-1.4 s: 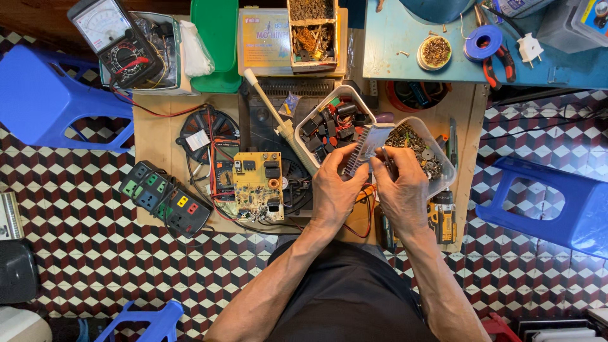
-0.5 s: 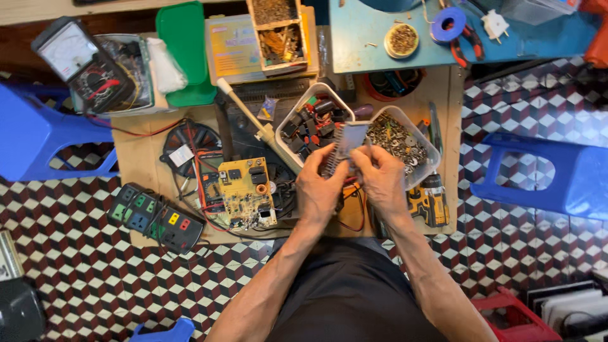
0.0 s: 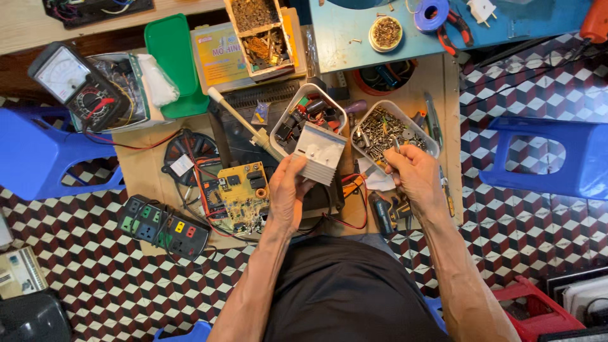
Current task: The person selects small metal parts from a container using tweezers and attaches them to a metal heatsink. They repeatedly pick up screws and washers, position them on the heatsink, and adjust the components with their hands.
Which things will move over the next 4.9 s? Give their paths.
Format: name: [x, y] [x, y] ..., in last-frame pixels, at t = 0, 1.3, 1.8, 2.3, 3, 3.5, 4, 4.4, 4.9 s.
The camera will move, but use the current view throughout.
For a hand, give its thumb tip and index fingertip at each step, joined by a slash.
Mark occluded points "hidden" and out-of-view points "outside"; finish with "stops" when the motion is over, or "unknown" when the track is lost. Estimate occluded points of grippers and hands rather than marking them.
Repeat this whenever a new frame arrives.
finned aluminium heatsink: [319, 152] [319, 104] [319, 74] [328, 53] [328, 66] [320, 133] [311, 156] [303, 154] [304, 158]
metal tweezers: hidden hidden hidden hidden [401, 22] [480, 212] [474, 183] [458, 160] [403, 136]
left hand: [298, 161]/[305, 152] [318, 115]/[307, 103] [315, 81]/[306, 74] [302, 60]/[310, 53] [300, 67]/[313, 61] [301, 139]/[306, 127] [301, 166]/[301, 156] [295, 167]/[292, 158] [298, 170]/[292, 162]
right hand: [388, 153]/[383, 160] [326, 113]/[331, 104] [338, 69]/[340, 60] [352, 24]/[357, 18] [400, 23]/[400, 16] [487, 183]/[474, 187] [472, 169]/[453, 179] [448, 152]/[442, 157] [394, 133]/[393, 129]

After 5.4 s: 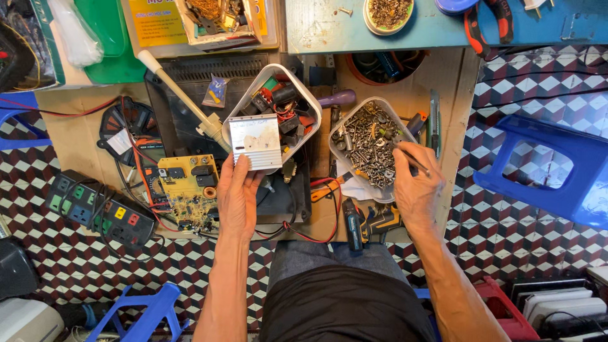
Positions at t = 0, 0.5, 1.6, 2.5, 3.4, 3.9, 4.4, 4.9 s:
finned aluminium heatsink: [256, 143] [253, 150] [144, 152] [152, 99] [169, 99] [170, 100] [168, 98] [166, 96]
metal tweezers: [411, 160] [416, 149] [312, 127] [315, 125] [269, 109] [256, 98] [287, 115] [251, 102]
clear plastic tub of screws and washers: [373, 148] [377, 153] [258, 113] [266, 118] [238, 115] stops
left hand: [242, 160]/[243, 144] [236, 167]/[242, 151] [135, 188]/[144, 170] [148, 137]/[169, 112] [156, 134]/[181, 112] [157, 135]/[183, 115] [154, 133]/[181, 114] [153, 135]/[178, 114]
right hand: [398, 152]/[400, 146] [409, 155]/[419, 143] [298, 127]/[299, 128] [289, 126]/[307, 117] [256, 107]/[259, 95] [246, 99]/[251, 87] [270, 115]/[279, 106] [247, 103]/[243, 86]

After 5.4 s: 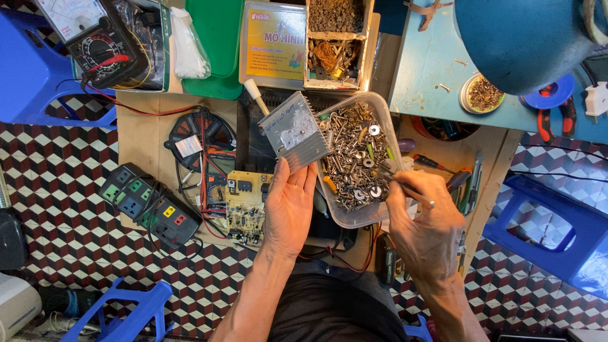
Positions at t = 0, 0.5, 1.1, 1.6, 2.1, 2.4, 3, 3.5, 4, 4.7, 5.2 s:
metal tweezers: [408, 188] [380, 189] [361, 187] [392, 208] [383, 197] [400, 210] [358, 177] [369, 185] [363, 173] [385, 182] [364, 165]
right hand: [391, 183]/[394, 171] [375, 187]/[377, 172] [350, 176]/[356, 162] [378, 195]/[383, 186] [377, 189]/[379, 175] [385, 194]/[392, 182] [347, 165]/[351, 155] [357, 175]/[361, 165] [353, 161]/[355, 147] [374, 172]/[380, 158] [354, 154]/[357, 142]

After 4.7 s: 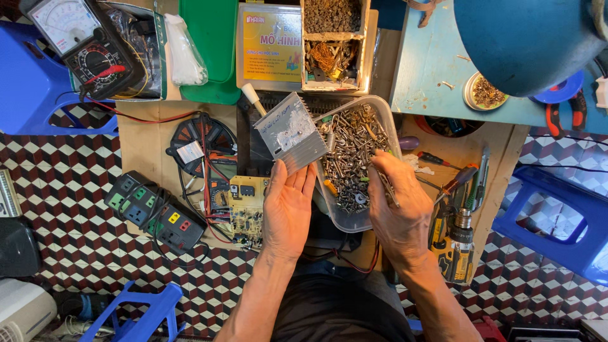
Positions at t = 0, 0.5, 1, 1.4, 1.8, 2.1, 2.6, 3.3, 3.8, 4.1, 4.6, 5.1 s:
finned aluminium heatsink: [291, 133] [293, 133] [292, 132] [292, 132] [292, 132] [292, 131] [307, 133] [300, 132] [294, 133] [296, 131] [293, 130] [292, 128]
metal tweezers: [384, 182] [362, 165] [390, 179] [371, 161] [369, 154] [375, 162] [396, 205] [392, 208] [371, 138] [360, 148] [372, 153] [452, 157]
left hand: [277, 164]/[293, 149] [279, 165]/[294, 151] [279, 165]/[294, 150] [279, 165]/[293, 148] [278, 164]/[293, 149] [278, 165]/[292, 149] [291, 165]/[300, 149] [287, 165]/[295, 151] [280, 165]/[289, 154] [283, 164]/[292, 156] [280, 161]/[291, 152] [279, 160]/[289, 150]
right hand: [373, 171]/[379, 157] [351, 153]/[355, 141] [375, 167]/[379, 155] [364, 147]/[365, 133] [362, 140]/[364, 127] [365, 146]/[368, 133] [379, 183]/[384, 171] [382, 195]/[381, 187] [358, 136]/[360, 122] [349, 148]/[349, 143] [357, 152]/[356, 144] [425, 157]/[410, 159]

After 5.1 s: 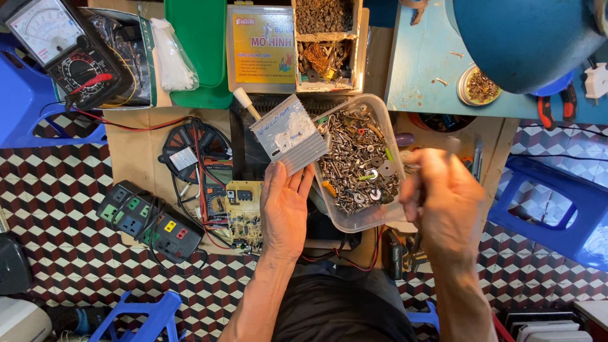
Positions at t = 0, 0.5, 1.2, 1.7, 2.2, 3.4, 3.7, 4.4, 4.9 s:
finned aluminium heatsink: [289, 135] [290, 135] [293, 130] [292, 127] [292, 127] [291, 147] [288, 146] [262, 175] [251, 20]
metal tweezers: [449, 157] [368, 137] [365, 137] [363, 132] [380, 170] [393, 176] [383, 168] [381, 159] [390, 166]
left hand: [278, 167]/[287, 157] [280, 168]/[289, 155] [282, 162]/[292, 151] [281, 159]/[291, 150] [282, 161]/[290, 152] [289, 172]/[289, 154] [286, 169]/[295, 155] [252, 192]/[253, 165] [243, 58]/[220, 34]
right hand: [422, 158]/[408, 161] [361, 141]/[362, 137] [357, 137]/[358, 134] [352, 131]/[359, 134] [368, 172]/[368, 175] [379, 170]/[389, 164] [368, 163]/[378, 157] [369, 155]/[379, 151] [379, 162]/[389, 157]

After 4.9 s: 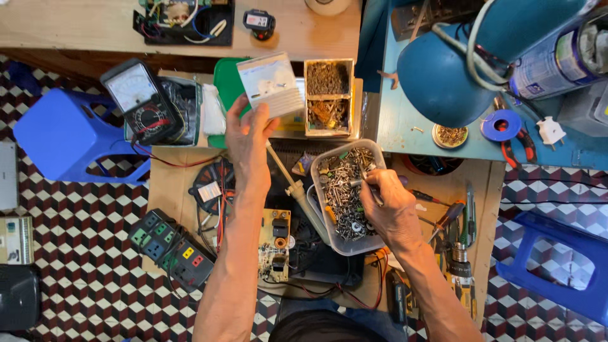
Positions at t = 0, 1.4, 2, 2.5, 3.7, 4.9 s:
finned aluminium heatsink: [271, 85] [327, 104] stops
metal tweezers: [371, 189] [369, 188] [378, 187] [403, 200] [422, 197] [434, 183]
clear plastic tub of screws and washers: [351, 197] [351, 197] [351, 194] [360, 207] [383, 179] [382, 183]
left hand: [264, 109]/[250, 95] [313, 135]/[306, 118] [340, 215]/[337, 200] [337, 221]/[327, 194] [353, 163]/[350, 150] [354, 170]/[351, 155]
right hand: [363, 186]/[369, 181] [360, 185]/[366, 178] [363, 177]/[363, 171] [390, 203]/[393, 193] [413, 195]/[415, 188] [423, 180]/[430, 173]

